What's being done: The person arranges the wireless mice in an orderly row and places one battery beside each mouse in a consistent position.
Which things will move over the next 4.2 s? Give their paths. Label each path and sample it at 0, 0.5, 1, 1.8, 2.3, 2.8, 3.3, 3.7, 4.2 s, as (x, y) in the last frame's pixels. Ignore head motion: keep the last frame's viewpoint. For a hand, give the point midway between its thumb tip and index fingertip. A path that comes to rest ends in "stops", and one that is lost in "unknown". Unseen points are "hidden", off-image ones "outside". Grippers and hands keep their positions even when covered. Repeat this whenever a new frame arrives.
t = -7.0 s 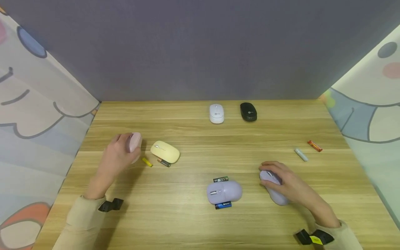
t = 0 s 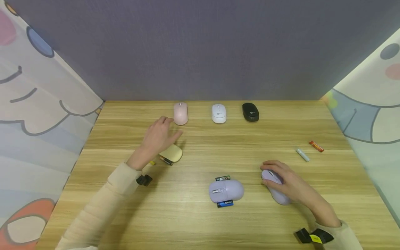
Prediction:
lavender wireless mouse: (276, 187) (276, 187) (276, 187) (275, 187) (275, 187) (274, 179) (271, 165) (268, 153) (265, 146)
left hand: (175, 126) (172, 134) (169, 141) (168, 149) stops
right hand: (265, 179) (265, 179) (264, 178) (268, 182) (268, 181) (269, 173) (267, 157) (265, 145) (262, 137)

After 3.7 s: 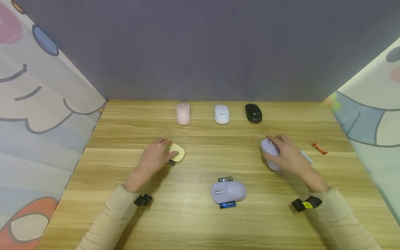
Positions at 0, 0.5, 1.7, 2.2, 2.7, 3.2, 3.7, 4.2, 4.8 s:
lavender wireless mouse: (271, 154) (268, 148) (263, 141) stops
right hand: (268, 146) (265, 139) (260, 132) (259, 132) (260, 132) (260, 132) (259, 132) (261, 132) (262, 133)

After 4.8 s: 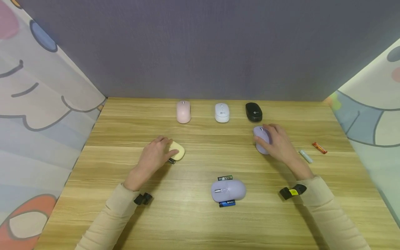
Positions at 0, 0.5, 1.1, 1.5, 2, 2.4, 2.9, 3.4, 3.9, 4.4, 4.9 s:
right hand: (262, 132) (262, 135) (257, 144) (247, 154) (241, 161) (234, 174) (230, 185) (232, 190) (233, 193) stops

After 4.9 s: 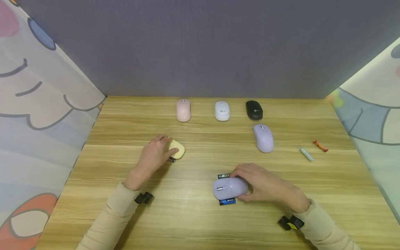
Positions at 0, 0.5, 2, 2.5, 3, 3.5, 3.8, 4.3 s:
lavender wireless mouse: (231, 188) (231, 185) (231, 148) (231, 142) (231, 138) (230, 138) stops
right hand: (236, 192) (236, 188) (235, 152) (236, 145) (236, 141) (234, 141) (231, 137) (229, 139)

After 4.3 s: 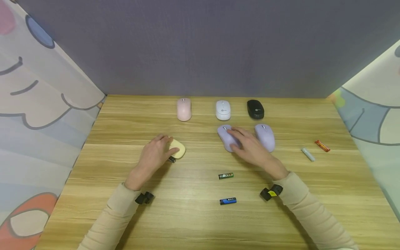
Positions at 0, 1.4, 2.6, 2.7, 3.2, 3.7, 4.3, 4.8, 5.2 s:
yellow wireless mouse: (173, 148) (173, 148) (173, 148) (173, 148) (172, 147) (175, 142) (180, 137) (181, 136) (184, 135)
left hand: (173, 146) (173, 146) (173, 146) (173, 146) (173, 146) (175, 141) (185, 138) (184, 136) (188, 136)
right hand: (230, 139) (228, 138) (247, 136) (248, 135) (258, 133) stops

